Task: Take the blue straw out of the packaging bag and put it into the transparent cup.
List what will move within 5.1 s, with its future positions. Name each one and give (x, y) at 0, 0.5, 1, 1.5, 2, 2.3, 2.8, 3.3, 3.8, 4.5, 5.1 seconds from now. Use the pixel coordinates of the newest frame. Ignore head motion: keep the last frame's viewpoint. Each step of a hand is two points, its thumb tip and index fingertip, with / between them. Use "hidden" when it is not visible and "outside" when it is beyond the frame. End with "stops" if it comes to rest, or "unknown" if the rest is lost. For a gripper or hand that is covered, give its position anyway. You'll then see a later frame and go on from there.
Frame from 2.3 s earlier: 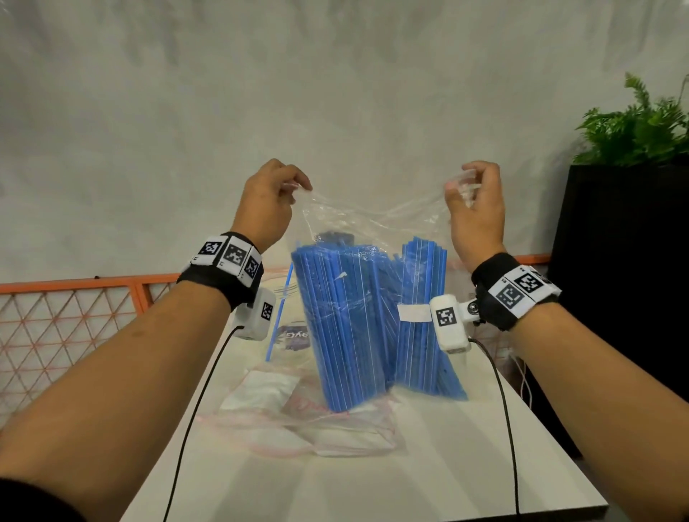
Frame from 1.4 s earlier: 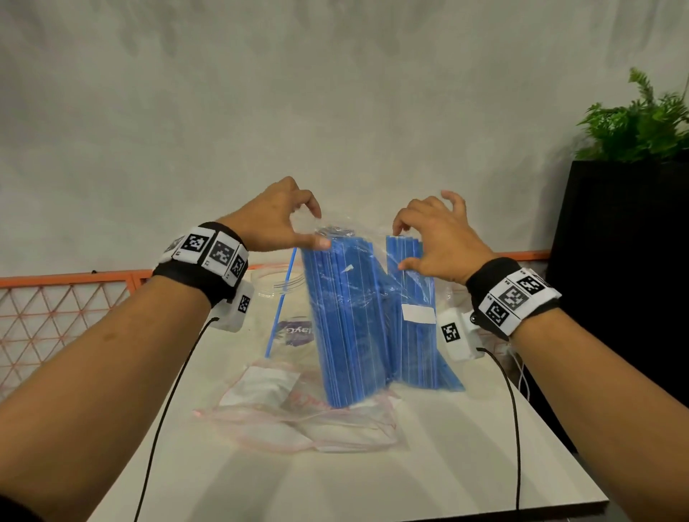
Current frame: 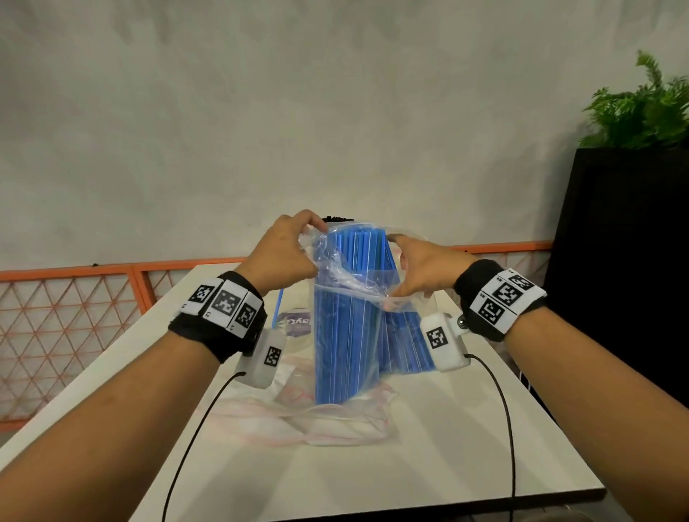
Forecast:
left hand: (310, 267)/(326, 231) (327, 257)/(331, 234) (342, 239)/(344, 220) (331, 213)/(345, 223) (335, 226)/(350, 227) (341, 229)/(353, 233) (342, 227)/(360, 229) (340, 232)/(355, 234) (343, 256)/(355, 262) (324, 287)/(339, 268) (369, 324)/(355, 260)
right hand: (385, 303)/(381, 239) (372, 304)/(372, 248) (365, 312)/(365, 242) (365, 309)/(363, 241) (370, 306)/(370, 239) (369, 304)/(372, 239) (367, 306)/(378, 219) (363, 303)/(378, 218) (366, 313)/(368, 254) (366, 327)/(361, 283) (371, 338)/(358, 292)

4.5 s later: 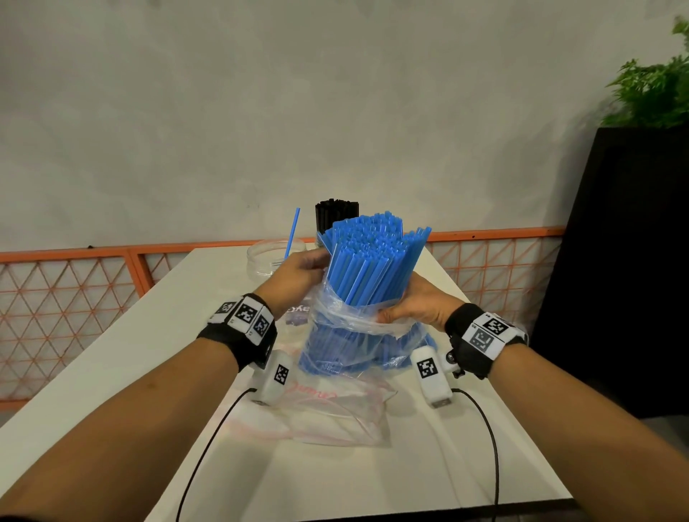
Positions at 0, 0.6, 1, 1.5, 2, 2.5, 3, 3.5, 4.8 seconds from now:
clear plastic bag of blue straws: (363, 303) (367, 301) (363, 299) (357, 300) (358, 298) (353, 293) (352, 291) (347, 291) (346, 289)
left hand: (326, 276)/(343, 255) (374, 317)/(360, 246) (370, 292)/(355, 240) (359, 277)/(345, 244) (356, 262)/(337, 229) (362, 262)/(343, 230) (361, 266)/(339, 227) (351, 259)/(333, 228) (326, 220)/(323, 220)
right hand: (371, 319)/(366, 271) (375, 330)/(362, 281) (370, 315)/(355, 269) (362, 307)/(355, 248) (365, 293)/(361, 242) (351, 278)/(355, 234) (355, 265)/(358, 232) (348, 259)/(358, 230) (356, 252)/(367, 225)

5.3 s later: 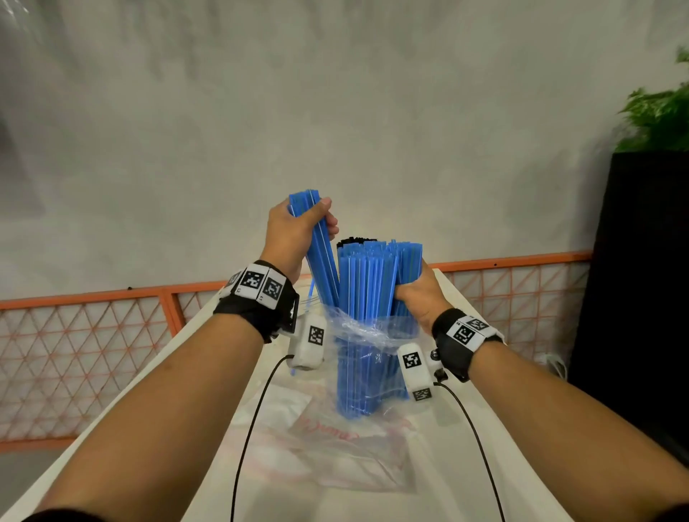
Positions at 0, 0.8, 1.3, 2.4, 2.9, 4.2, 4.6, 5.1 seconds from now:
small bunch of blue straws: (324, 269) (278, 208) (272, 263) (276, 328) (241, 232) (314, 316) stops
small bunch of blue straws: hidden hidden hidden hidden hidden hidden (349, 323) (341, 306)
left hand: (327, 200)/(323, 205) (269, 134)/(266, 138) (272, 197)/(270, 196) (296, 311)/(293, 316) (276, 217)/(269, 230) (350, 256)/(342, 250) (369, 279)/(359, 265) (359, 265)/(353, 264)

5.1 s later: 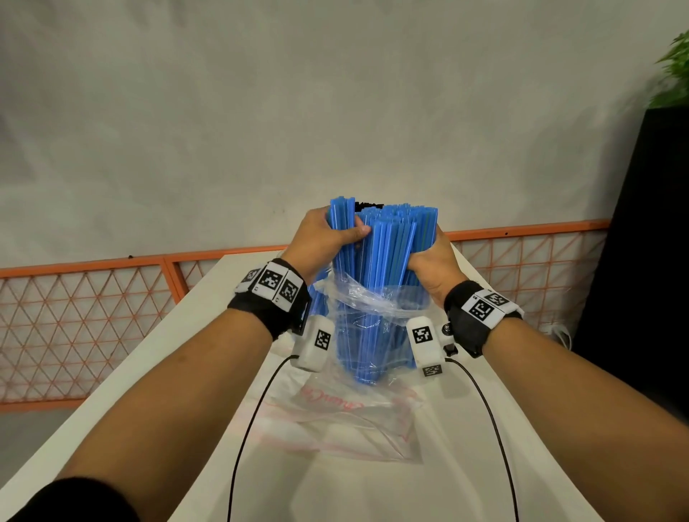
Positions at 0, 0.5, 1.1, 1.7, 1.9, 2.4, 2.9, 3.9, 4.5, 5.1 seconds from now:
small bunch of blue straws: (346, 274) (342, 264) (311, 181) (260, 180) (228, 154) (277, 277) (280, 288) (255, 234) (292, 262) (309, 277)
left hand: (365, 231)/(358, 229) (355, 208)/(352, 220) (304, 101)/(301, 118) (251, 100)/(250, 111) (210, 73)/(206, 89) (297, 221)/(290, 228) (298, 253)/(294, 257) (277, 209)/(274, 228) (309, 228)/(304, 237) (319, 237)/(306, 234)

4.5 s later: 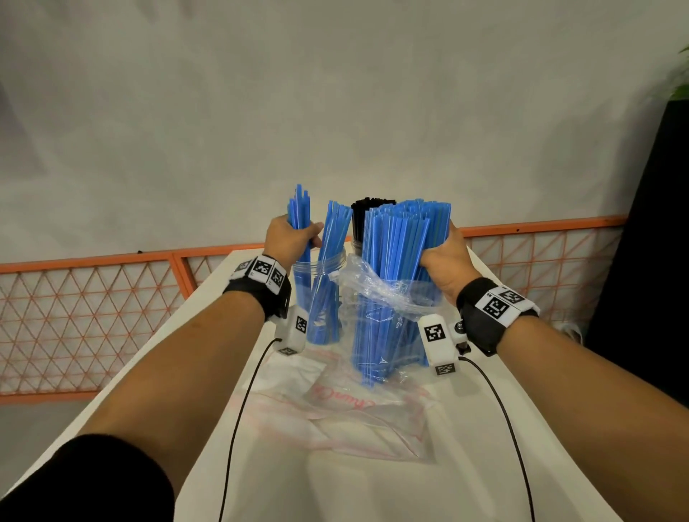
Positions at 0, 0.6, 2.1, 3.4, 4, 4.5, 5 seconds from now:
small bunch of blue straws: (303, 258) (319, 273) hidden hidden hidden hidden hidden
small bunch of blue straws: hidden hidden hidden (370, 293) (356, 283) (360, 258) (346, 197)
left hand: (319, 224)/(314, 233) (329, 233)/(316, 230) (384, 245)/(371, 220) (388, 250)/(388, 238) (371, 249)/(368, 240) (372, 211)/(368, 215) (346, 142)/(346, 145)

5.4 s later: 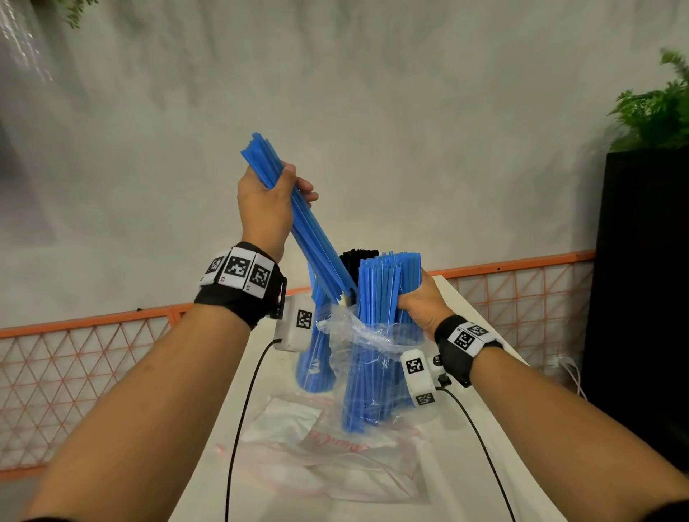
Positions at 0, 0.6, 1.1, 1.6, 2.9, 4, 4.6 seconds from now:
small bunch of blue straws: (301, 219) (260, 256) (291, 344) (291, 341) (269, 235) (308, 319) hidden
left hand: (287, 166)/(289, 170) (255, 211)/(257, 209) (304, 310)/(301, 309) (307, 317)/(304, 319) (290, 218)/(284, 230) (312, 261)/(307, 238) (392, 302)/(358, 264)

